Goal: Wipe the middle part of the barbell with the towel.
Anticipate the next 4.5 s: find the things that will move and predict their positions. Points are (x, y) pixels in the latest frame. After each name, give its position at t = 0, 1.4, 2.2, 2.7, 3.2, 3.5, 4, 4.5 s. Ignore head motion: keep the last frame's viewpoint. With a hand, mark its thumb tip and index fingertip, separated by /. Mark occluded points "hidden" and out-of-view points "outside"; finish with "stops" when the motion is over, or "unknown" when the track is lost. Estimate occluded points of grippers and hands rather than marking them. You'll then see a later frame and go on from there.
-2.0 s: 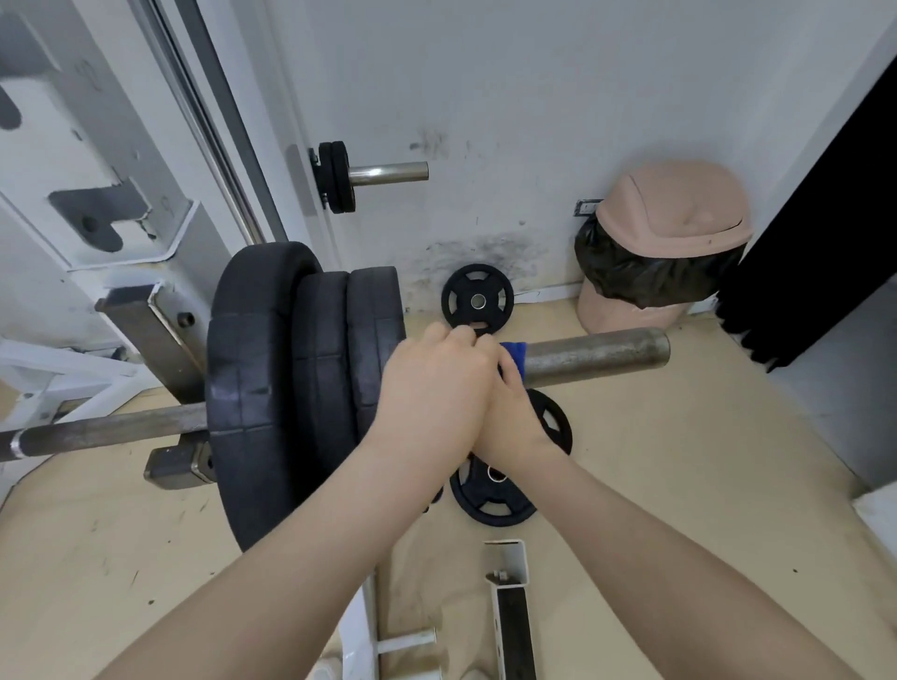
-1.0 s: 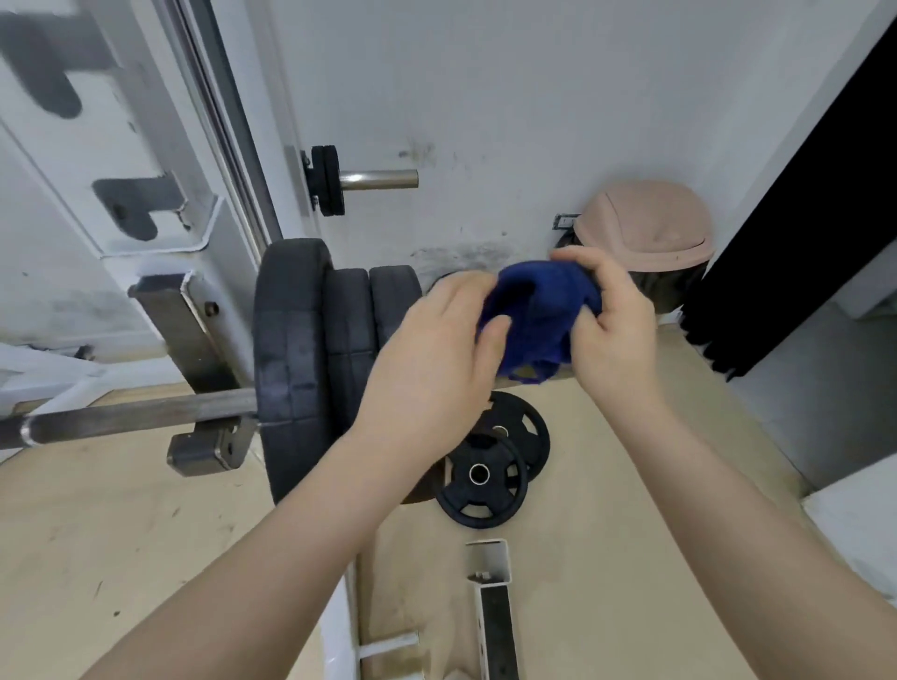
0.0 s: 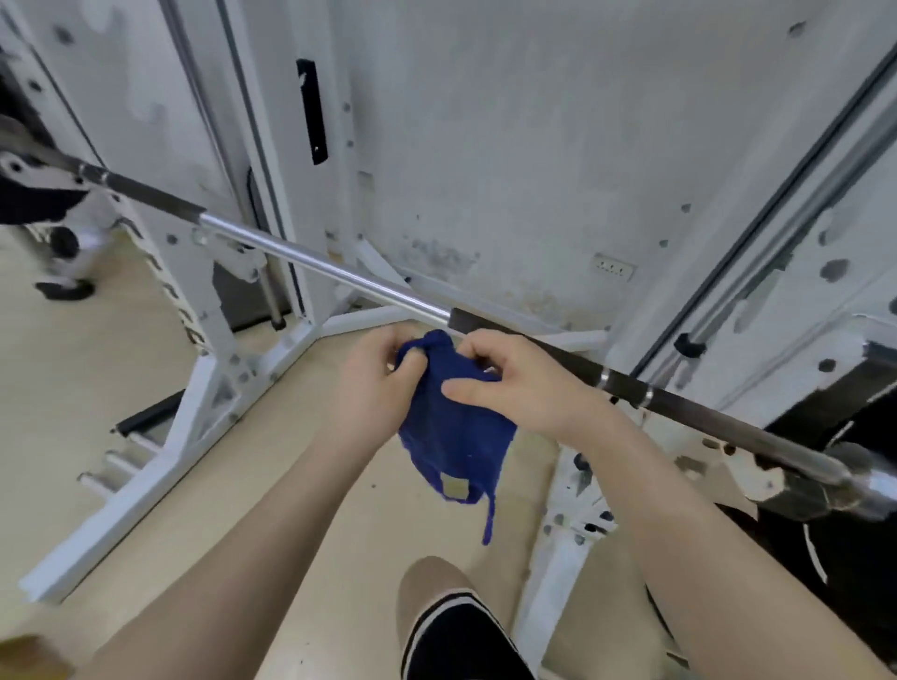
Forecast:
blue towel: (454, 421) (140, 152) (92, 206) (129, 232) (132, 219) (154, 231) (158, 220) (145, 228)
left hand: (414, 346)/(427, 351) (66, 136)/(91, 133) (106, 183)/(128, 172) (114, 184)/(124, 187) (111, 181)/(117, 185) stops
right hand: (440, 382)/(452, 383) (146, 82)/(151, 98) (87, 161)/(104, 178) (144, 197)/(151, 201) (150, 211)/(155, 198) (158, 211)/(163, 205) (176, 227)/(175, 202) (149, 215)/(143, 203)

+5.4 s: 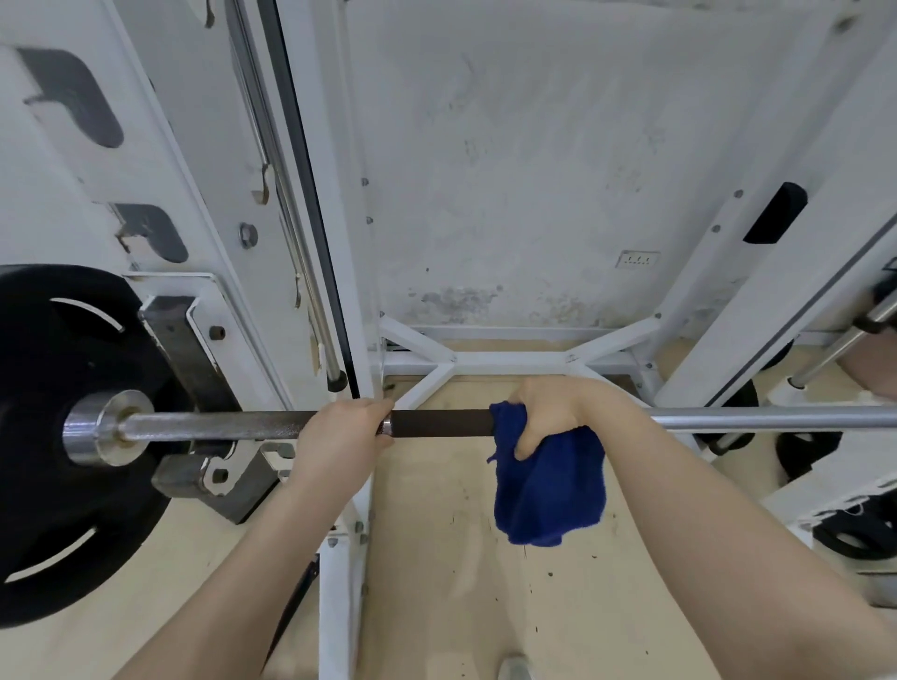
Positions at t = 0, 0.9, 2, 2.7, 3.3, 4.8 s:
blue towel: (547, 480) (530, 458) (544, 425) (412, 433) (392, 433) (422, 450)
left hand: (391, 424)/(387, 417) (392, 423)/(400, 400) (386, 429)/(390, 404) (344, 464)/(348, 430) (335, 424)/(341, 397) (348, 429)/(344, 407)
right hand: (515, 459)/(514, 438) (490, 447)/(503, 435) (452, 435)/(461, 405) (399, 408)/(453, 397) (394, 435)/(408, 413) (428, 427)/(431, 411)

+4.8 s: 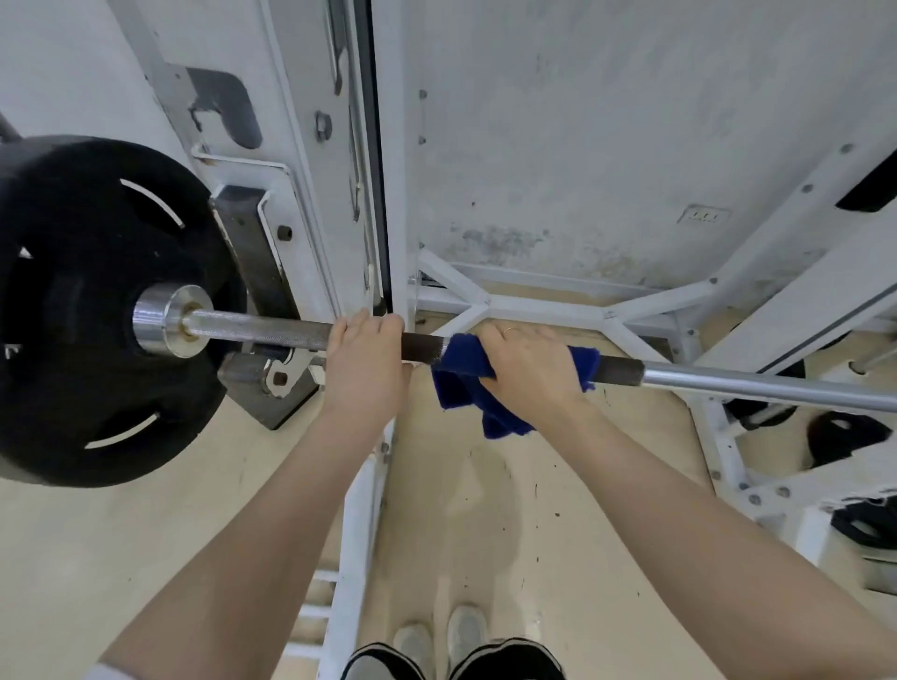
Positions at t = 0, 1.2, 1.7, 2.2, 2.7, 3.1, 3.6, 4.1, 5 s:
blue towel: (474, 381) (587, 386) (543, 381) (532, 378) (466, 381) (481, 370) (519, 372) (575, 384) (734, 379)
left hand: (402, 351)/(400, 328) (436, 368)/(440, 349) (439, 361)/(439, 340) (442, 362)/(441, 342) (400, 350)/(413, 311) (358, 346)/(375, 306) (378, 346)/(372, 323) (375, 350)/(371, 330) (734, 372)/(738, 326)
right hand: (482, 359)/(487, 344) (595, 377)/(607, 357) (539, 372)/(553, 350) (538, 370)/(561, 353) (466, 357)/(486, 344) (382, 352)/(398, 321) (435, 384)/(442, 356) (484, 376)/(499, 351) (760, 361)/(726, 356)

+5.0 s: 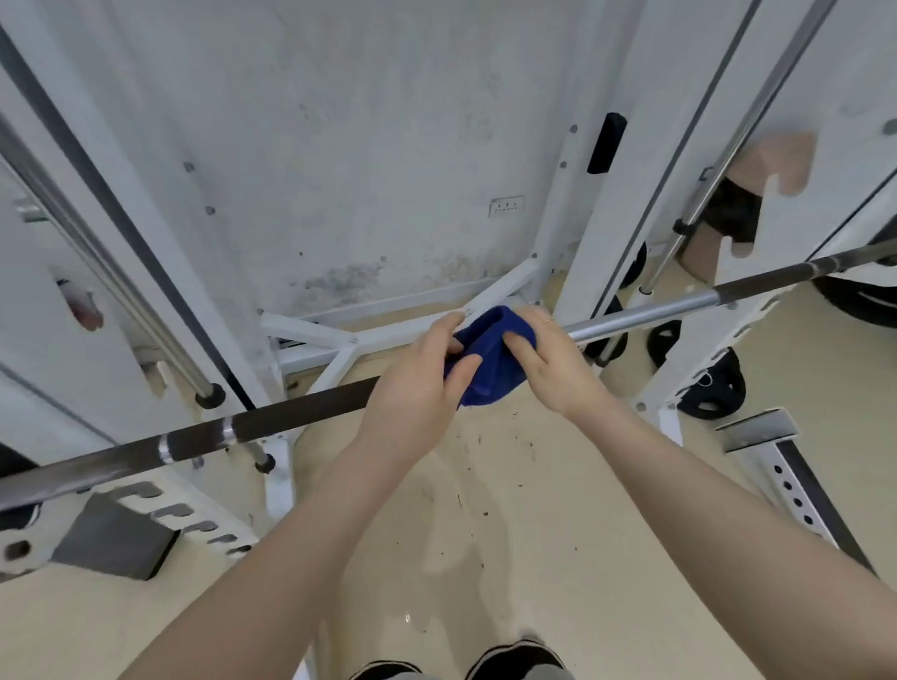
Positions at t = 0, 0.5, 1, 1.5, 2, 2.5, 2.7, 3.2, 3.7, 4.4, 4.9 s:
blue towel: (491, 353) (679, 307) (792, 222) (753, 296) (762, 298) (770, 320) (768, 305) (715, 324) (749, 303) (762, 291) (727, 332)
left hand: (476, 351)/(471, 310) (697, 273)/(691, 255) (781, 189)/(796, 159) (684, 262)/(692, 254) (699, 299)/(684, 294) (699, 295)/(683, 288) (699, 295)/(682, 288) (703, 299)/(687, 287) (740, 277)/(725, 291) (742, 267)/(745, 280) (696, 293)/(685, 300)
right hand: (504, 331)/(489, 334) (674, 280)/(650, 282) (794, 183)/(774, 177) (682, 319)/(688, 298) (697, 317)/(705, 298) (722, 310)/(726, 281) (778, 272)/(746, 276) (722, 278)/(712, 290) (739, 262)/(761, 290) (774, 249)/(773, 248) (694, 286)/(700, 299)

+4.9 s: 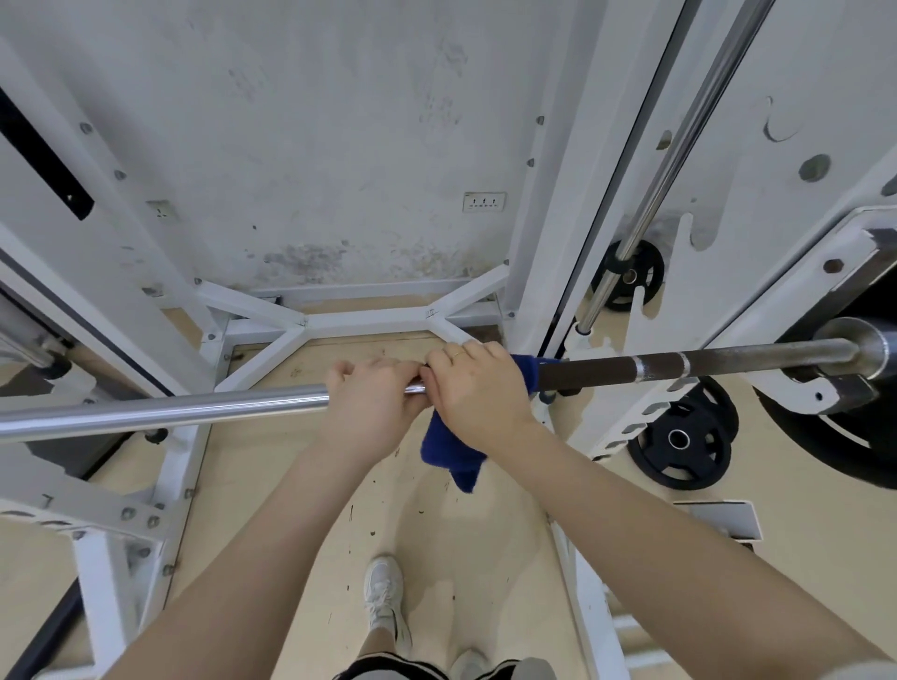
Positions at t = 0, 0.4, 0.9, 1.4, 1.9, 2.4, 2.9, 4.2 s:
blue towel: (460, 437) (536, 382) (541, 381) (637, 373) (700, 367) (666, 359) (629, 377) (481, 412)
left hand: (427, 376)/(423, 380) (426, 378)/(423, 377) (422, 379)/(423, 377) (478, 388)/(472, 347) (505, 408)/(519, 387) (509, 397)/(521, 378) (502, 384)/(516, 372) (431, 375)/(428, 372)
right hand: (429, 366)/(444, 384) (465, 388)/(466, 391) (450, 354)/(461, 373) (553, 345)/(554, 356) (613, 350)/(615, 348) (580, 353)/(588, 365) (550, 349)/(549, 332) (509, 340)/(526, 365)

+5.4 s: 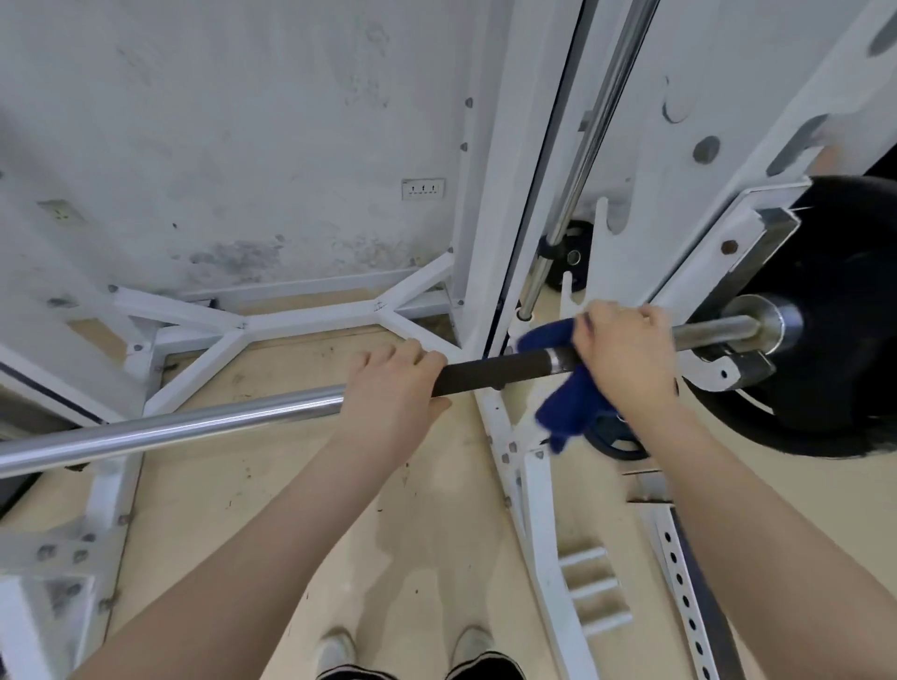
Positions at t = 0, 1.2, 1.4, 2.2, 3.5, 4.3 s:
blue towel: (569, 390) (586, 375) (457, 418) (471, 394) (492, 405) (398, 514)
left hand: (445, 393)/(439, 363) (439, 382)/(440, 356) (432, 380)/(434, 349) (337, 403)/(333, 376) (460, 421)/(444, 368) (322, 543)/(346, 554)
right hand: (586, 311)/(589, 330) (489, 324)/(498, 358) (449, 341)/(466, 362) (501, 338)/(514, 370) (523, 331)/(503, 355) (404, 373)/(372, 427)

